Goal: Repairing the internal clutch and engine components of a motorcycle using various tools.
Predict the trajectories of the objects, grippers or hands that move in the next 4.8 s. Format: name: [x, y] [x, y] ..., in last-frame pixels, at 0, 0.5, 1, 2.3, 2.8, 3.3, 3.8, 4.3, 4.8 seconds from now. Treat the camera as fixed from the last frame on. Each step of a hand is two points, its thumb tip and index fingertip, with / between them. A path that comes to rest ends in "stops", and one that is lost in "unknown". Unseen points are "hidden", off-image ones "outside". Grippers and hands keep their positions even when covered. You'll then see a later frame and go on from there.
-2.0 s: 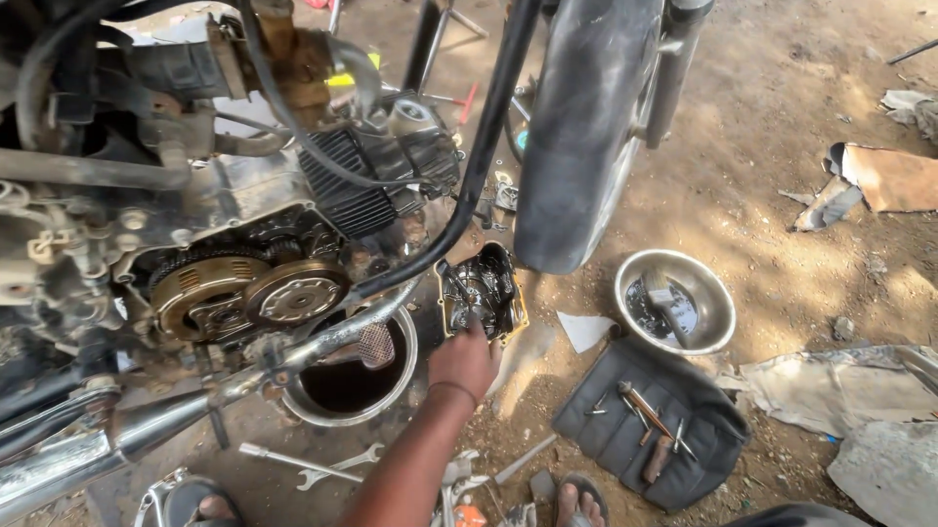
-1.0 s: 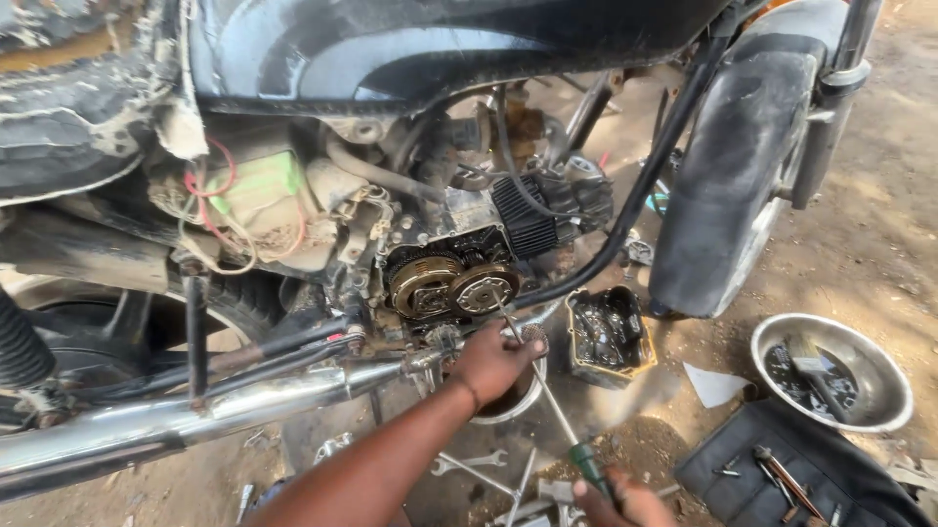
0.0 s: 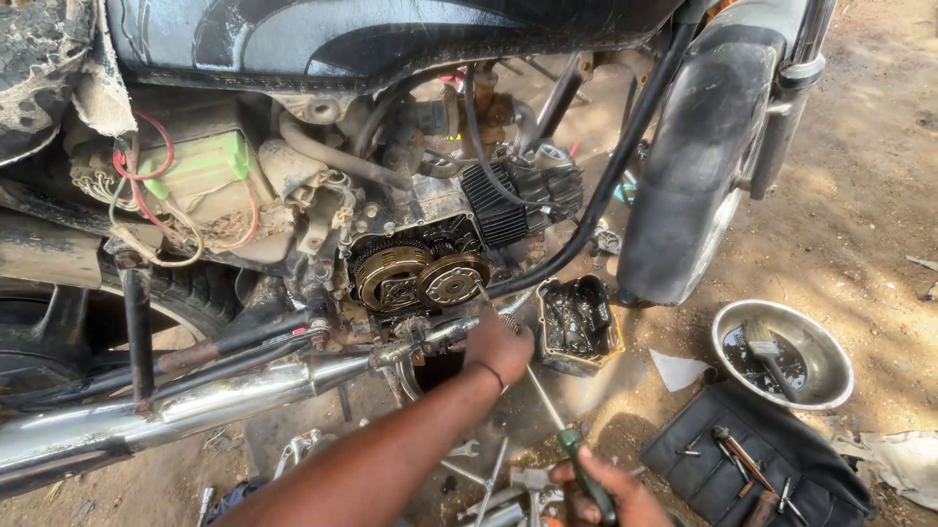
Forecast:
long green-handled screwdriver: [547, 403] [524, 421] [518, 421] [533, 430] [532, 423] [532, 421] [534, 417] [541, 420] [543, 418]
left hand: [525, 333]/[483, 303] [519, 378]/[519, 377] [515, 382]/[515, 376] [524, 380]/[525, 376] [523, 376]/[526, 373] [522, 370]/[524, 365] [521, 365]/[522, 360] [518, 356]/[521, 355] [518, 356]/[519, 349]
right hand: [581, 452]/[559, 482] [570, 502]/[548, 480] [558, 512]/[535, 503] unknown

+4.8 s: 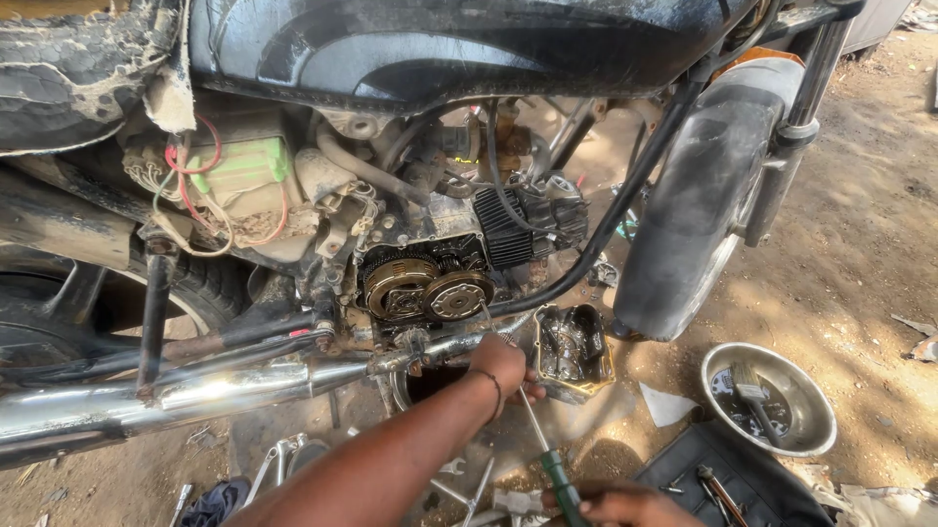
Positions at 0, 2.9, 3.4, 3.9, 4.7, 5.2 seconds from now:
long green-handled screwdriver: [532, 417] hidden hidden hidden outside [379, 489]
left hand: [513, 357]/[513, 352] [540, 475]/[539, 471] [475, 516]/[464, 498] outside outside [387, 523]/[377, 523]

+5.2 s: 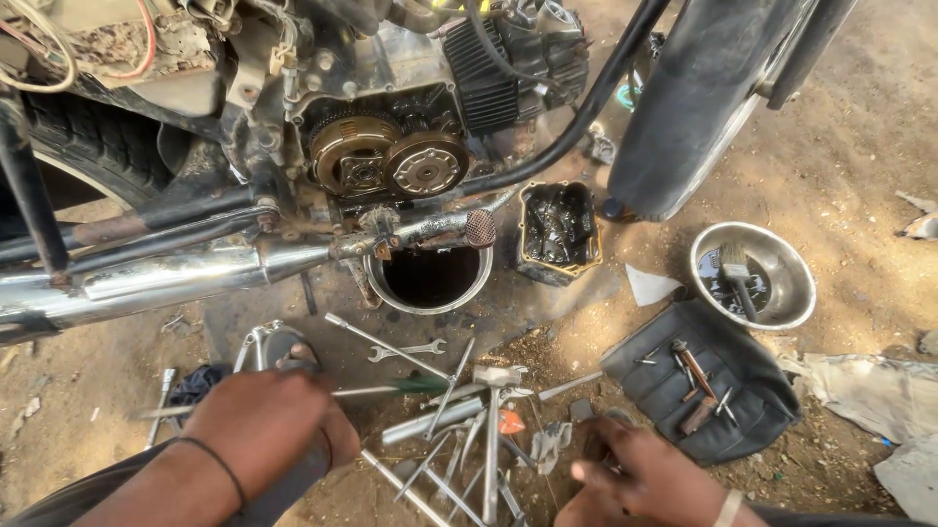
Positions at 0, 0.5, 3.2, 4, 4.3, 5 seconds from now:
long green-handled screwdriver: [315, 395] [279, 354] [427, 322] [445, 341] [436, 338] [390, 344]
steel socket wrench: hidden hidden hidden [554, 372] [634, 400] [519, 508]
left hand: [325, 431]/[314, 430] [306, 407]/[293, 383] [449, 355]/[444, 361] [449, 357]/[450, 359] [436, 353]/[436, 357] [385, 352]/[364, 359]
right hand: [576, 474]/[576, 434] [494, 448]/[496, 446] unknown

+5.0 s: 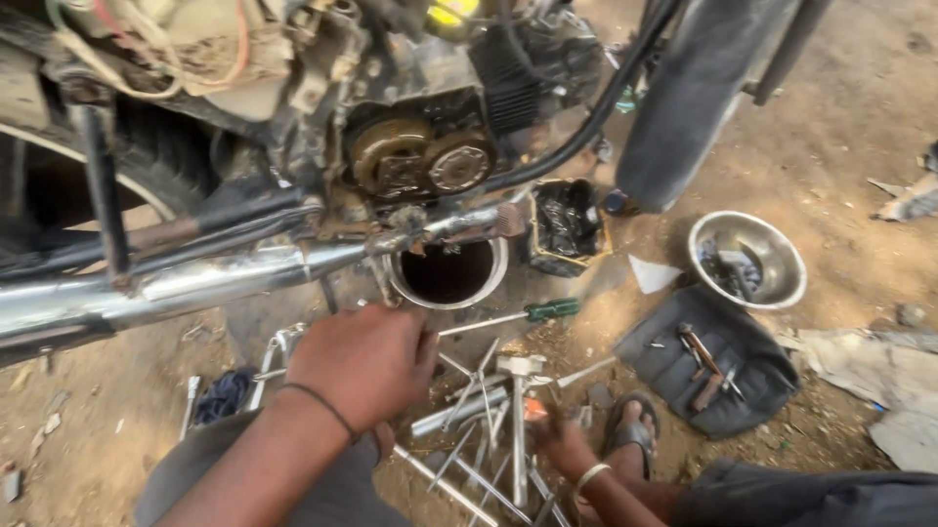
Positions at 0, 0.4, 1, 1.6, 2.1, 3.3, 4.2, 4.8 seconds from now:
long green-handled screwdriver: [432, 337] [422, 350] [359, 221] [435, 222] [381, 286] [561, 273] [671, 187] [645, 263]
left hand: [430, 344]/[408, 353] [422, 356]/[395, 366] [330, 184]/[364, 242] [375, 188]/[419, 270] [173, 149]/[286, 194] [536, 215]/[518, 223] [489, 202]/[478, 216] [459, 178]/[480, 198]
right hand: [535, 419]/[540, 408] [568, 348]/[562, 322] [475, 443]/[473, 402] [501, 400]/[496, 344] [534, 383]/[570, 363] [596, 335]/[599, 304] [719, 181]/[700, 188] [692, 280]/[676, 270]

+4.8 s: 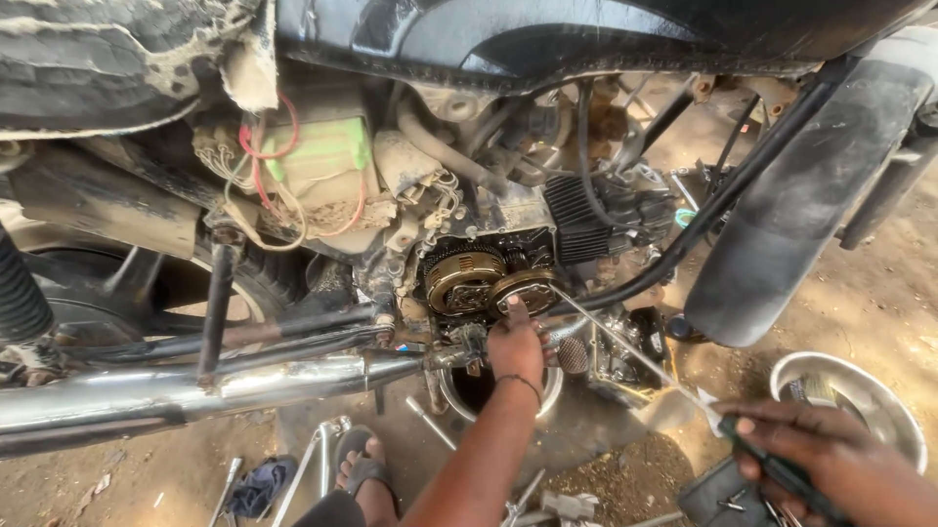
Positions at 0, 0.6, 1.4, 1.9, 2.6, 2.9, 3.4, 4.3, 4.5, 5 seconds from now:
long green-handled screwdriver: [696, 403] [735, 309] [732, 286] [680, 390] [743, 276] [710, 332] [683, 377] [680, 236] [690, 247] [755, 358]
round metal rotor cover: [526, 299] [514, 295] [516, 292] [515, 289] [522, 290] [518, 288] [522, 294] [525, 300] [525, 301] [532, 336]
left hand: [515, 301]/[533, 319] [514, 295]/[535, 320] [512, 287]/[532, 316] [511, 287]/[532, 309] [515, 285]/[532, 311] [513, 283]/[530, 309] [517, 284]/[531, 311] [516, 290]/[536, 311] [516, 295]/[538, 315] [521, 329]/[529, 336]
right hand: [747, 430]/[730, 414] [799, 314]/[785, 307] [773, 288]/[761, 287] [739, 425]/[733, 415] [785, 269]/[772, 275] [774, 354]/[767, 345] [744, 460]/[720, 398] [744, 258]/[713, 219] [762, 264]/[720, 224] [830, 408]/[798, 369]

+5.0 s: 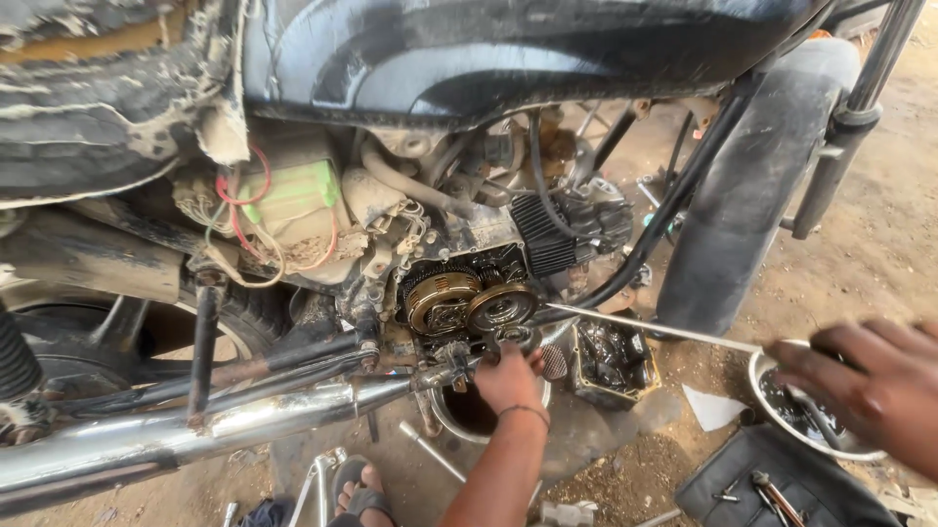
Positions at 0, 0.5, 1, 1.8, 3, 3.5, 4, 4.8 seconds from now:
long green-handled screwdriver: [725, 344] [680, 432] [667, 439] [646, 405] [823, 358] [832, 366] [736, 417] [577, 478]
round metal rotor cover: [513, 340] [513, 361] [510, 351] hidden [620, 393] [607, 318] stops
left hand: [508, 338]/[516, 344] [507, 371]/[510, 373] [499, 368]/[490, 353] [473, 344]/[475, 330] [597, 408]/[596, 411] [559, 488]/[558, 499] unknown
right hand: [797, 383]/[764, 350] [706, 472]/[707, 442] [697, 484]/[697, 451] [678, 449]/[678, 425] [850, 447]/[852, 429] [874, 466]/[871, 446] [792, 484]/[793, 464] outside

